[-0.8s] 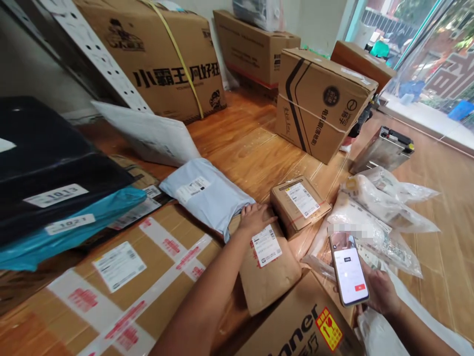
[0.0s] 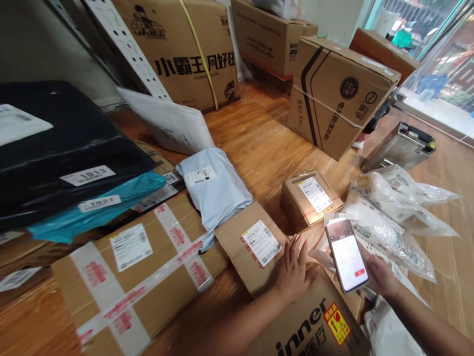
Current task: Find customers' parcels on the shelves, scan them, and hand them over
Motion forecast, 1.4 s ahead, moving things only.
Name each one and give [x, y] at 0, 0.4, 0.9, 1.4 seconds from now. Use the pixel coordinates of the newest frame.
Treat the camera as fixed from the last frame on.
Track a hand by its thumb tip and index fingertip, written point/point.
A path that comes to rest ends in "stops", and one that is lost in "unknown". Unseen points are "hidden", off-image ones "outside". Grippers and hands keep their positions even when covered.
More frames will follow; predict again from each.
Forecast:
smartphone with lit screen: [336, 235] [323, 218] stops
left hand: [315, 270]/[308, 242] [318, 243]/[318, 226] stops

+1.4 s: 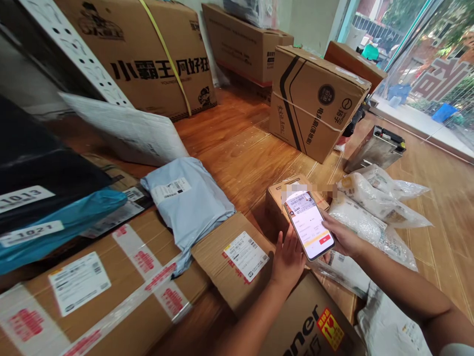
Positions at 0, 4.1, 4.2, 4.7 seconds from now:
smartphone with lit screen: [308, 224] hidden [319, 329] [277, 331]
left hand: [306, 249]/[306, 231] [185, 323]/[175, 314] [188, 346]/[180, 322] outside

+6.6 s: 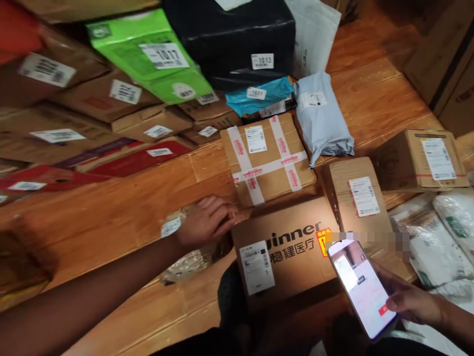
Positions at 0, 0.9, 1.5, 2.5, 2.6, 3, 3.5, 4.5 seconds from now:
smartphone with lit screen: [362, 288] [237, 354] [237, 353] [251, 301] [248, 290] [248, 276] [247, 289] outside
left hand: [236, 217]/[239, 213] [199, 253]/[206, 247] [199, 257]/[207, 250] [204, 255]/[212, 250] [214, 268]/[218, 267] [233, 327]/[253, 299] [214, 344]/[234, 318] [218, 288]/[225, 276]
right hand: [389, 308]/[346, 262] outside/[234, 335] outside/[235, 326] [246, 334]/[257, 274] [244, 315]/[252, 273] [234, 333]/[246, 266] [235, 343]/[245, 277] outside/[224, 338]

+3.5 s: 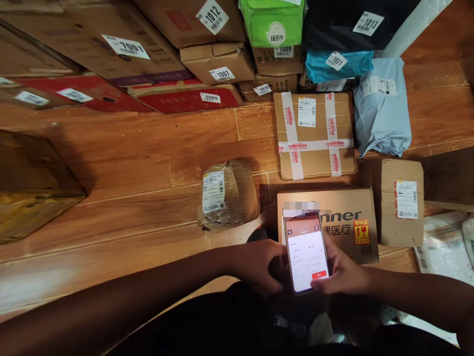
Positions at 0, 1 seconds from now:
smartphone with lit screen: [306, 251] [306, 303]
left hand: [275, 288]/[287, 272] [261, 244]/[263, 236]
right hand: [312, 292]/[304, 240] outside/[296, 285]

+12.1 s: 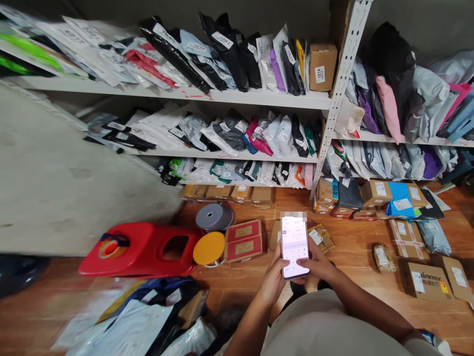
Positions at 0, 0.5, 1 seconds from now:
smartphone with lit screen: [295, 246] [296, 249] [308, 241]
left hand: [291, 259]/[289, 233] [288, 268]/[288, 234] [301, 258]/[299, 229]
right hand: [295, 262]/[293, 242] [304, 257]/[295, 242] [313, 238]/[307, 240]

